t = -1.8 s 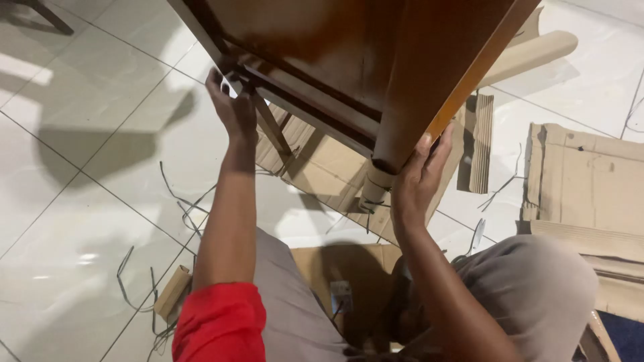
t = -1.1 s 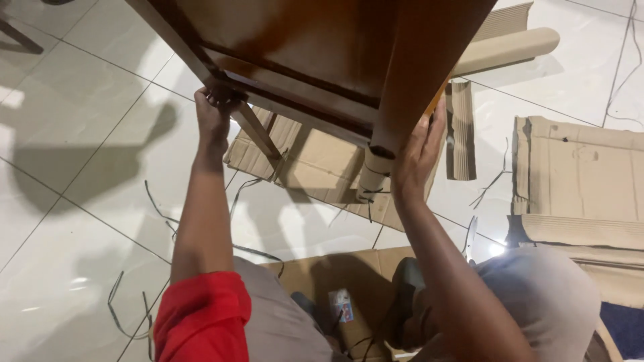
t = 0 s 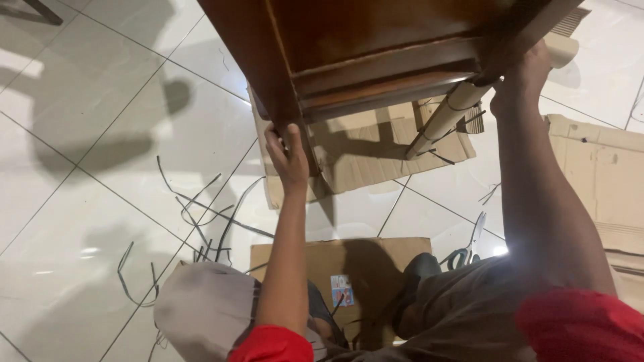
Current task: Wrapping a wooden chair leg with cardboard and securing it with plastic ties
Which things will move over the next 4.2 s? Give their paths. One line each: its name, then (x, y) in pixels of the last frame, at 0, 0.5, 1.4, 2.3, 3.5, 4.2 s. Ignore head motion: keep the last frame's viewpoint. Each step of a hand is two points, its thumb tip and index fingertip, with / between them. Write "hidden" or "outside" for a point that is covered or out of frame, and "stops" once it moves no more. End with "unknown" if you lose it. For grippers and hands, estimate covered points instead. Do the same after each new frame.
brown wooden chair: (377, 55) (371, 58) (382, 65) (372, 67) (341, 42) (341, 42)
flat cardboard mat: (362, 146) (336, 162) (354, 187) (355, 177) (399, 164) (399, 164)
left hand: (295, 122)/(287, 121) (307, 152)/(298, 145) (294, 102)/(309, 96) (289, 67)/(311, 63) (381, 176)/(386, 182) (461, 211)/(458, 210)
right hand: (534, 32)/(519, 35) (479, 85)/(520, 64) (476, 106)/(492, 96) (482, 95)/(491, 78) (451, 158)/(451, 159) (472, 199)/(471, 202)

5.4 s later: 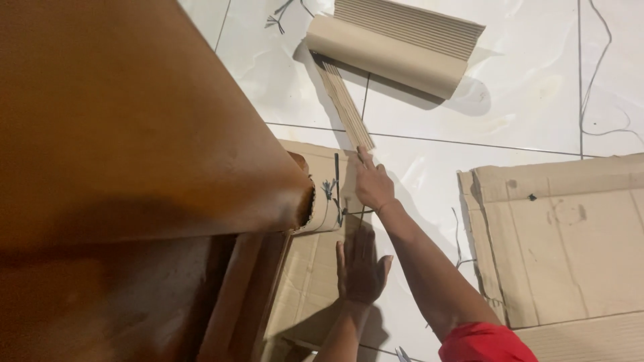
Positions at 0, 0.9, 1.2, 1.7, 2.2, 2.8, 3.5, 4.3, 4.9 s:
narrow corrugated cardboard strip: (347, 106) (321, 120) (359, 164) (484, 327) outside outside outside stops
wide corrugated cardboard strip: (584, 342) (584, 342) (584, 342) (584, 342) (584, 342) (584, 342) outside outside outside
left hand: (390, 255)/(370, 230) (344, 265)/(341, 251) (347, 259)/(353, 231) (407, 266)/(397, 250) outside/(460, 356) outside outside outside/(400, 357) outside
right hand: (363, 175)/(352, 155) (342, 181)/(343, 166) (368, 233)/(372, 214) (420, 312)/(430, 294) outside outside (521, 316)/(511, 311) outside outside

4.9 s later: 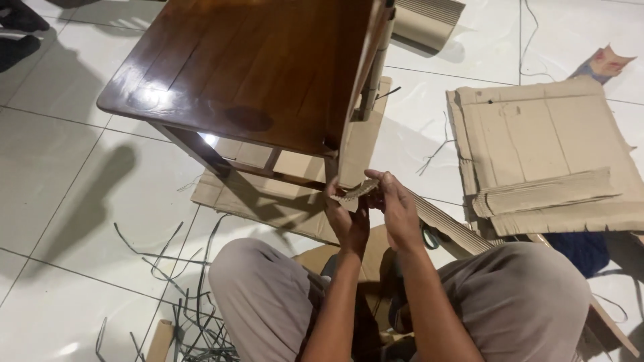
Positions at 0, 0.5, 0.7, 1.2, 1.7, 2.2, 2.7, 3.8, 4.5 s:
wide corrugated cardboard strip: (357, 196) (331, 184) (330, 178) (327, 171) (325, 169) (324, 170) (324, 175) (331, 167) (333, 175)
left hand: (372, 191)/(341, 175) (347, 186)/(308, 168) (339, 181)/(309, 164) (334, 177)/(323, 155) (333, 172)/(323, 153) (335, 174)/(328, 157) (345, 177)/(339, 161) (323, 161)/(326, 150) (320, 168)/(327, 157)
right hand: (386, 173)/(366, 169) (351, 178)/(352, 155) (335, 182)/(352, 153) (316, 176)/(341, 142) (313, 183)/(333, 159) (309, 184)/(323, 158) (306, 189)/(322, 158) (304, 175)/(322, 149) (307, 187)/(320, 164)

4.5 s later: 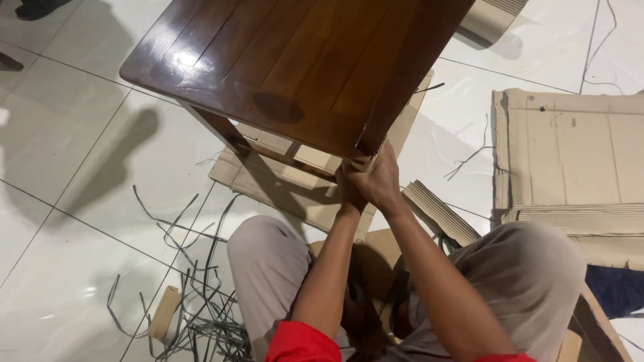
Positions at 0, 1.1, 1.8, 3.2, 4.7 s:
wide corrugated cardboard strip: (369, 161) (367, 166) (363, 170) (402, 207) (396, 249)
thin plastic tie: hidden hidden hidden (256, 272) (308, 247)
left hand: (354, 152)/(362, 142) (348, 174)/(339, 162) (356, 207)/(332, 185) (262, 271)/(250, 265) (312, 252)/(306, 241)
right hand: (343, 170)/(359, 147) (339, 181)/(380, 144) (344, 201)/(388, 182) (299, 267)/(306, 262) (309, 207)/(311, 208)

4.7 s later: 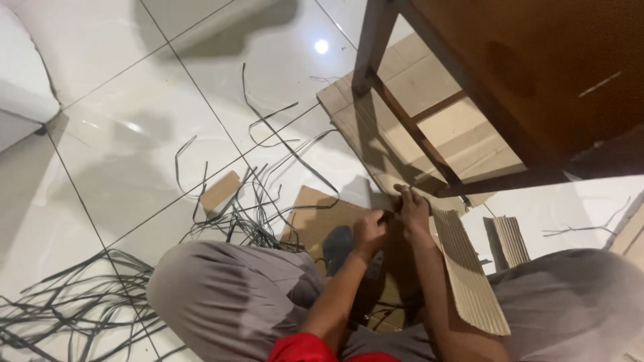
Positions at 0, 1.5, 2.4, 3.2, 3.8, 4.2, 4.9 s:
wide corrugated cardboard strip: (466, 266) (479, 171) (484, 167) (482, 171) (488, 169) (484, 167) (499, 168)
thin plastic tie: (384, 218) hidden hidden hidden hidden (449, 169) (470, 176)
left hand: (386, 225)/(385, 213) (453, 163)/(453, 164) (467, 164)/(465, 160) (466, 157)/(481, 144) (467, 138)/(461, 125) (458, 174)/(459, 169) (473, 177)/(478, 171)
right hand: (403, 184)/(400, 185) (493, 180)/(520, 171) (485, 168)/(518, 161) (471, 169)/(493, 156) (470, 159)/(489, 158) (469, 158)/(489, 158) (488, 167)/(555, 156)

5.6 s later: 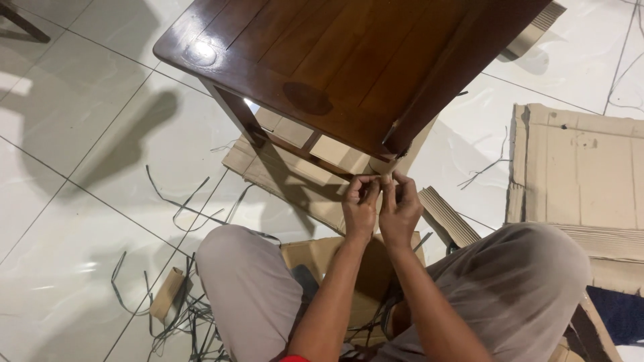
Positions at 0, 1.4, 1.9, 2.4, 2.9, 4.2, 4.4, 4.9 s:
left hand: (378, 181)/(379, 182) (374, 199)/(378, 190) (375, 189)/(376, 185) (374, 186)/(369, 185) (370, 182)/(370, 185) (379, 186)/(380, 187) stops
right hand: (388, 178)/(391, 173) (381, 181)/(384, 187) (386, 189)/(390, 192) (385, 192)/(389, 197) (388, 190)/(383, 185) (402, 195)/(392, 183) (402, 196)/(392, 179) (390, 189)/(386, 186)

